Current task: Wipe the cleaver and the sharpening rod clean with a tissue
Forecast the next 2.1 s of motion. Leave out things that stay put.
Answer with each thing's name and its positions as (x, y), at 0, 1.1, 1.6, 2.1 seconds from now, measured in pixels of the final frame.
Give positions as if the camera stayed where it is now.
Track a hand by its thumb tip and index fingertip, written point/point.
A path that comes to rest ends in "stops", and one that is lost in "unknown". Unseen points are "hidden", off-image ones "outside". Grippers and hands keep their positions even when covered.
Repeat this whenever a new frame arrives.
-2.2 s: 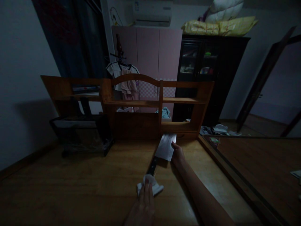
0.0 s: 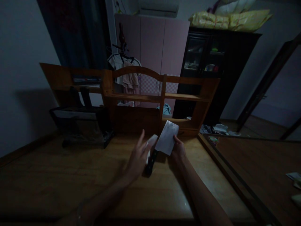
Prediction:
steel cleaver with black handle: (165, 143) (159, 139) (163, 139) (161, 139)
left hand: (149, 144)/(152, 138) (153, 146)/(155, 147) stops
right hand: (173, 136)/(169, 135) (178, 127)/(184, 116) unknown

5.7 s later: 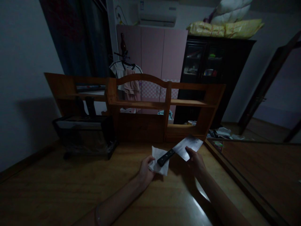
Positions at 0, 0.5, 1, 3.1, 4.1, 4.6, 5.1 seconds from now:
steel cleaver with black handle: (183, 149) (185, 149) (186, 148) (178, 152) (178, 152) (178, 153) (175, 155)
left hand: (156, 158)/(160, 154) (160, 156)/(162, 154) (159, 155)/(162, 154) (161, 156)/(167, 158) stops
right hand: (186, 148)/(186, 149) (188, 148)/(189, 149) (189, 148)/(190, 149) (181, 148)/(181, 148) (179, 150)/(177, 149) (179, 150)/(177, 149) (176, 152)/(175, 151)

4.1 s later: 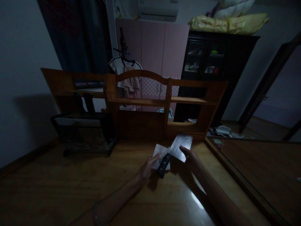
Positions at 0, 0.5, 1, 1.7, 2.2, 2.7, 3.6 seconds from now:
white tissue: (161, 156) (161, 156) (160, 156) (162, 156) (161, 155) (152, 145) (170, 172)
left hand: (160, 153)/(166, 157) (161, 154)/(167, 157) (161, 154)/(166, 158) (161, 154)/(167, 159) (161, 153)/(166, 156) (154, 148)/(156, 143) (167, 185)/(181, 176)

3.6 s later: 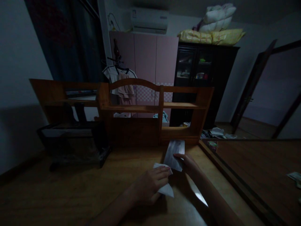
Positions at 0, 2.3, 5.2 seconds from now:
steel cleaver with black handle: (174, 157) (178, 147) (20, 86)
white tissue: (164, 179) (156, 168) hidden
left hand: (162, 193)/(175, 182) (152, 163)/(157, 162) outside
right hand: (174, 155)/(175, 156) (181, 146)/(181, 145) unknown

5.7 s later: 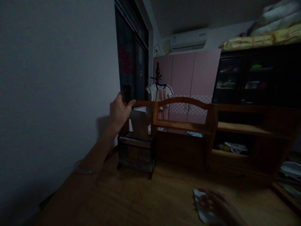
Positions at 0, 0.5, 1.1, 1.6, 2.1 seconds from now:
steel cleaver with black handle: (138, 120) (138, 119) (139, 121) (140, 124) (136, 129)
left hand: (135, 101)/(128, 96) (132, 101)/(126, 97) (136, 106)/(130, 103) (140, 109)/(135, 106) (140, 123)/(134, 111)

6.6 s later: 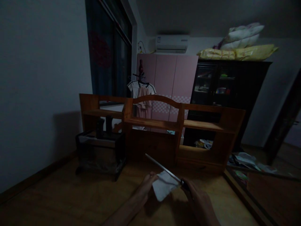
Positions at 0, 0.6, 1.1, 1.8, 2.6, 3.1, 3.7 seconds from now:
sharpening rod with black handle: (167, 171) (163, 174) (159, 181) (159, 184) stops
left hand: (160, 176)/(157, 177) (163, 199)/(168, 182) (170, 191)/(170, 189) (172, 190)/(170, 184) (167, 186)/(166, 180) unknown
right hand: (186, 190)/(182, 180) (179, 197)/(175, 187) (180, 201)/(175, 192) (180, 204)/(176, 196) (182, 199)/(177, 191) (182, 197)/(178, 194) (181, 201)/(180, 198)

